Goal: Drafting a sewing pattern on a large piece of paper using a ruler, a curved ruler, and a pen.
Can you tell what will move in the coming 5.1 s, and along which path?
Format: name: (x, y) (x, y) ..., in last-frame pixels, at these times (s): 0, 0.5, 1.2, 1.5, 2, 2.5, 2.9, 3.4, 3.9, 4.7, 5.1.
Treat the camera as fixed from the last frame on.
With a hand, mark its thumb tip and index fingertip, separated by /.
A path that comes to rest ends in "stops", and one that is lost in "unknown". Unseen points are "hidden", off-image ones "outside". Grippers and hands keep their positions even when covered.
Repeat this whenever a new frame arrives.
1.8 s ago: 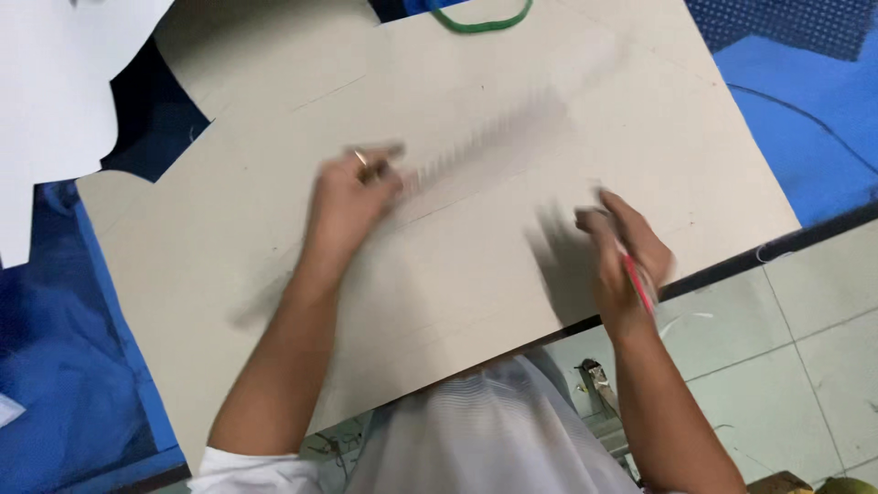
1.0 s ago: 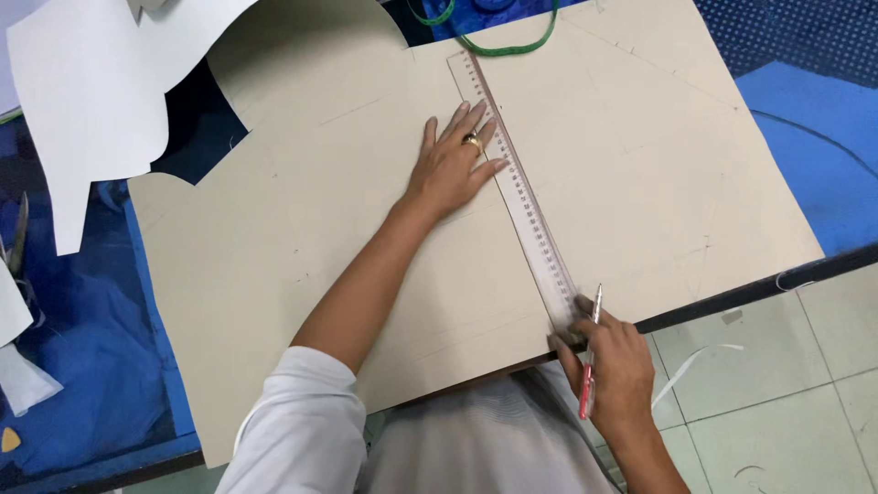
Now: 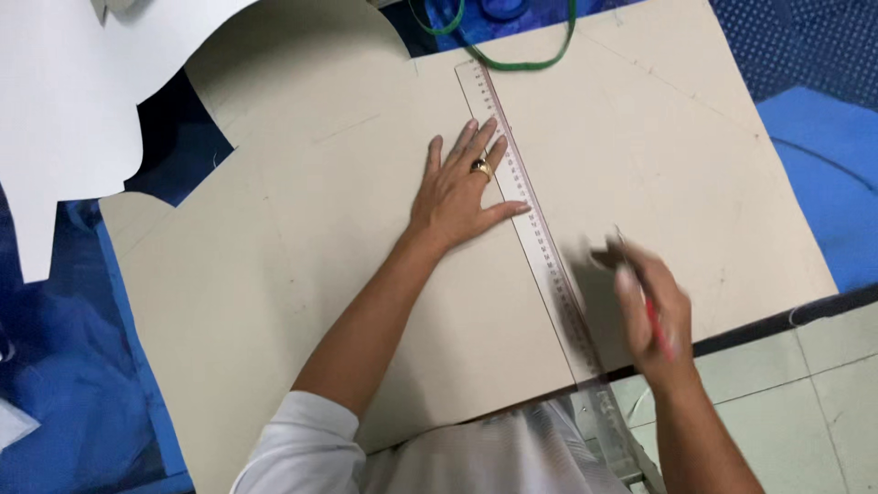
clear straight plastic ruler: (546, 261) (537, 245) (543, 256) (545, 265) (502, 241) (273, 190) (278, 164) (286, 156) (285, 153) (310, 238) (330, 288)
red and silver pen: (645, 299) (535, 82) (614, 261) (717, 471) (623, 447) (579, 358) (549, 313) (460, 146) (452, 153) (535, 286) (561, 326)
left hand: (528, 209)/(505, 141) (527, 204)/(501, 145) (528, 211)/(503, 142) (528, 213)/(503, 141) (491, 212)/(444, 167) (307, 160)/(282, 160) (326, 145)/(293, 147) (325, 143)/(298, 141) (335, 142)/(299, 142) (340, 219)/(312, 217) (370, 269)/(341, 267)
right hand: (609, 270)/(598, 249) (505, 69)/(501, 70) (580, 254)/(577, 244) (663, 424)/(656, 411) (566, 421)/(599, 431) (572, 344)/(545, 304) (517, 291)/(517, 268) (434, 128)/(433, 117) (434, 138)/(425, 134) (507, 254)/(504, 241) (544, 298)/(538, 269)

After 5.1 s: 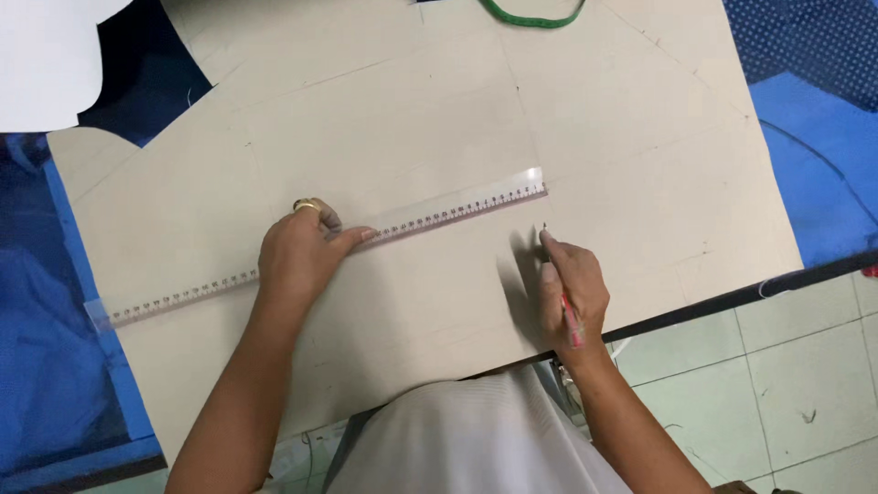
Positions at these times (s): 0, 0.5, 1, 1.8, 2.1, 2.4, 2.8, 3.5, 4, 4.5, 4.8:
clear straight plastic ruler: (322, 247) (324, 245) (324, 245) (470, 267) (465, 248) (462, 241) (460, 239) (464, 241) (466, 240) stops
red and silver pen: (562, 291) (514, 268) (507, 267) (530, 415) (515, 399) (508, 389) (512, 388) (512, 385) (548, 266) (457, 54) (483, 124)
left hand: (367, 228)/(333, 226) (366, 228)/(333, 223) (365, 236)/(334, 228) (456, 208)/(404, 134) (452, 190)/(436, 125) (450, 184)/(437, 121) (450, 188)/(433, 123) (461, 214)/(433, 120) (464, 216)/(438, 121) (461, 211)/(433, 122) (457, 210)/(432, 127)
right hand: (548, 262)/(542, 234) (489, 239)/(481, 231) (490, 242)/(482, 237) (497, 399)/(515, 388) (481, 376)/(503, 368) (476, 364)/(493, 361) (482, 366)/(499, 359) (485, 363)/(499, 357) (530, 233)/(513, 213) (437, 40)/(424, 35) (460, 122)/(475, 146)

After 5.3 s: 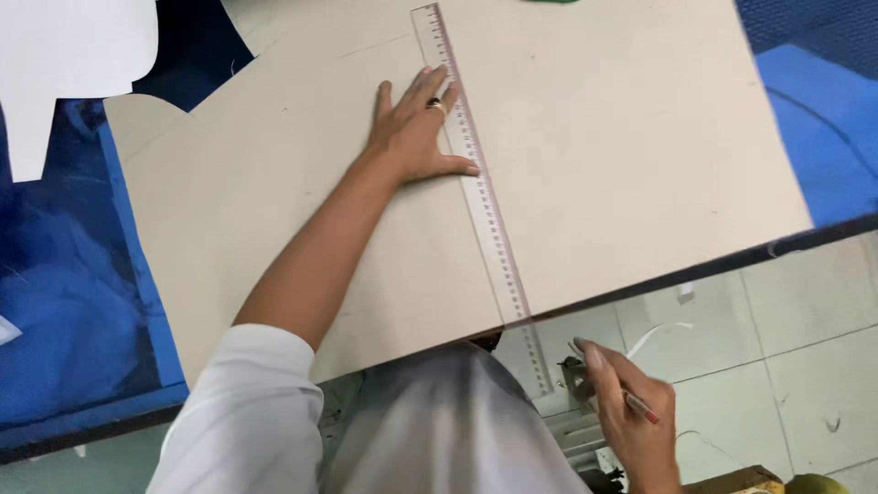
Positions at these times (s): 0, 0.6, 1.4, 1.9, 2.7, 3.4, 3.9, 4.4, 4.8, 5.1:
clear straight plastic ruler: (483, 203) (547, 254) (411, 143) (379, 261) (529, 232) (533, 237) (537, 234) (535, 250) stops
red and silver pen: (620, 387) (660, 394) (625, 210) (639, 237) (667, 8) (584, 15) (577, 22) (579, 24) (594, 16) (589, 18)
left hand: (478, 175)/(455, 85) (401, 242)/(350, 208) (529, 261)/(521, 267) (362, 266)/(341, 263) (542, 195)/(516, 188) (543, 199)/(518, 195) (540, 200)/(517, 192) (546, 222)/(521, 214) (552, 221)/(528, 213) (555, 219)/(532, 212)
right hand: (583, 355)/(570, 358) (613, 385)/(644, 382) (580, 225)/(606, 215) (618, 256)/(620, 243) (614, 22)/(604, 27) (543, 49)/(538, 47) (537, 49)/(534, 51) (538, 48)/(535, 51) (548, 48)/(544, 47) (547, 51)/(543, 50)

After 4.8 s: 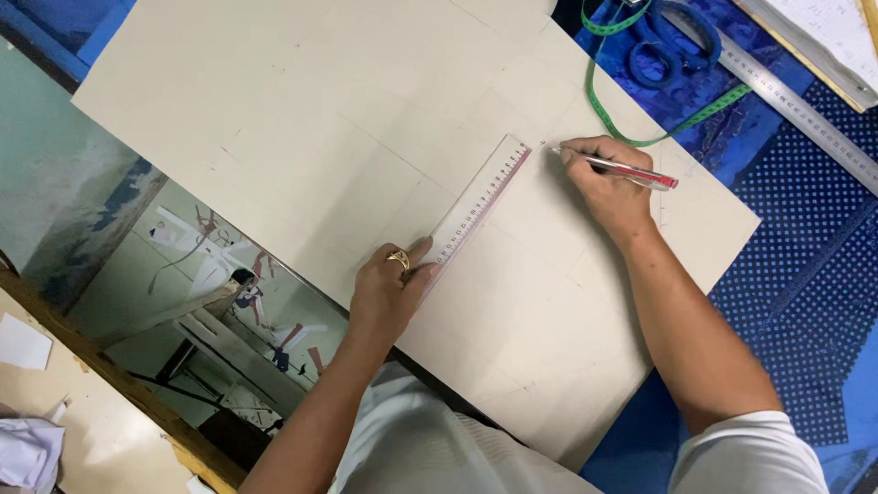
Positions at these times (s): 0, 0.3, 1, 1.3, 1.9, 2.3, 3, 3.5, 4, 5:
clear straight plastic ruler: (412, 277) (413, 279) (415, 280) (404, 276) (405, 279) (407, 279) (421, 265) (415, 246) stops
red and silver pen: (617, 167) (611, 165) (592, 170) (592, 172) (577, 173) (541, 428) (548, 344) (789, 197) (705, 214) (558, 242)
yellow curved ruler: outside outside outside outside outside outside outside outside outside (503, 115)
left hand: (430, 266)/(425, 243) (432, 267)/(427, 245) (433, 264)/(426, 243) (420, 262)/(416, 240) (421, 260)/(416, 237) (423, 269)/(419, 238) (471, 281)/(484, 286) (469, 205)/(482, 140) (459, 184)/(471, 142) (397, 107)/(403, 105)
right hand: (564, 151)/(564, 148) (560, 152)/(559, 147) (543, 157)/(541, 153) (545, 158)/(541, 154) (541, 169)/(541, 168) (512, 387)/(507, 375) (518, 314)/(544, 294) (792, 183)/(808, 193) (857, 161)/outside (542, 246)/(559, 236)

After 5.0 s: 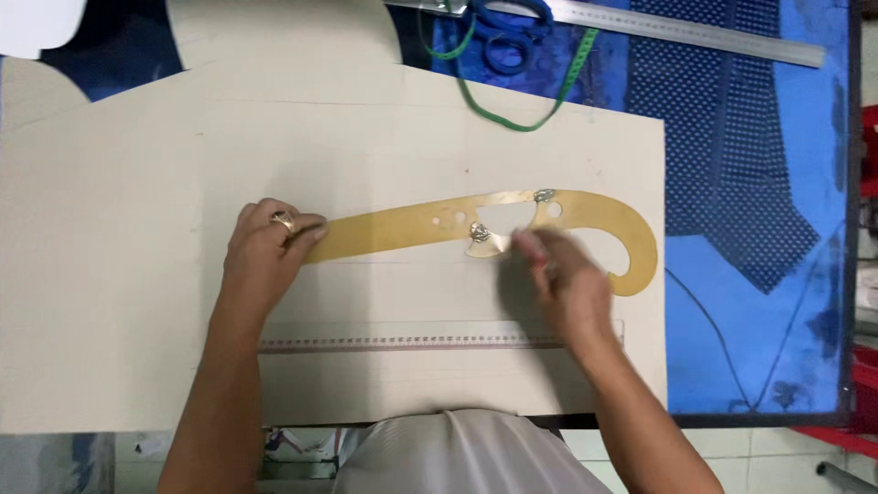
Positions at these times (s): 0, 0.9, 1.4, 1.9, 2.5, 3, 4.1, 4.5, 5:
red and silver pen: (532, 251) (492, 250) (498, 246) (502, 245) (483, 249) stops
yellow curved ruler: (450, 222) (411, 223) (408, 221) (411, 220) (412, 219) (410, 216) stops
left hand: (319, 231)/(322, 224) (314, 258)/(280, 242) (303, 251)/(272, 238) (292, 247)/(267, 241) (303, 247)/(277, 241) (300, 244)/(273, 239) (302, 246)/(269, 230) stops
right hand: (523, 264)/(529, 245) (487, 261)/(496, 224) (487, 252)/(498, 220) (492, 250)/(503, 221) (475, 254)/(493, 219) stops

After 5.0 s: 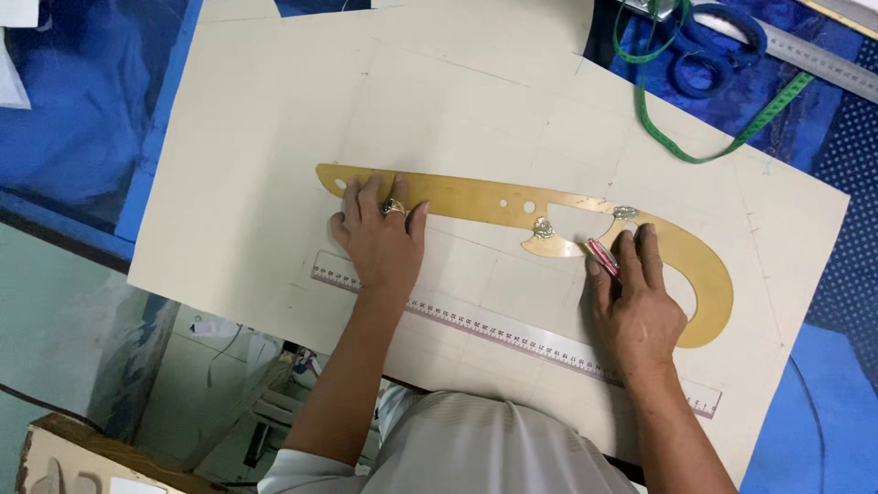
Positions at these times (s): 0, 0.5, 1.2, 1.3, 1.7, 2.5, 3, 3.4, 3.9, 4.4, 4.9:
red and silver pen: (605, 261) (615, 265) (629, 348) (618, 319) (591, 255) (593, 222) (554, 286) (554, 276) stops
yellow curved ruler: (538, 209) (540, 208) (502, 122) (483, 114) (370, 179) (369, 192) (378, 192) (384, 191) (384, 189) (377, 194) (378, 192)
left hand: (423, 204)/(400, 181) (500, 226)/(502, 218) (503, 114)/(511, 106) (474, 55)/(480, 59) (384, 197)/(396, 201) (401, 214)/(355, 184) (407, 219)/(372, 186) (407, 214)/(372, 181) (406, 210)/(369, 179) stops
right hand: (591, 262)/(623, 235) (598, 272)/(630, 238) (608, 336)/(616, 358) (580, 325)/(609, 287) (569, 286)/(589, 222) (574, 253)/(580, 201) (553, 287)/(567, 244) (556, 279)/(574, 231) (551, 269)/(576, 222) stops

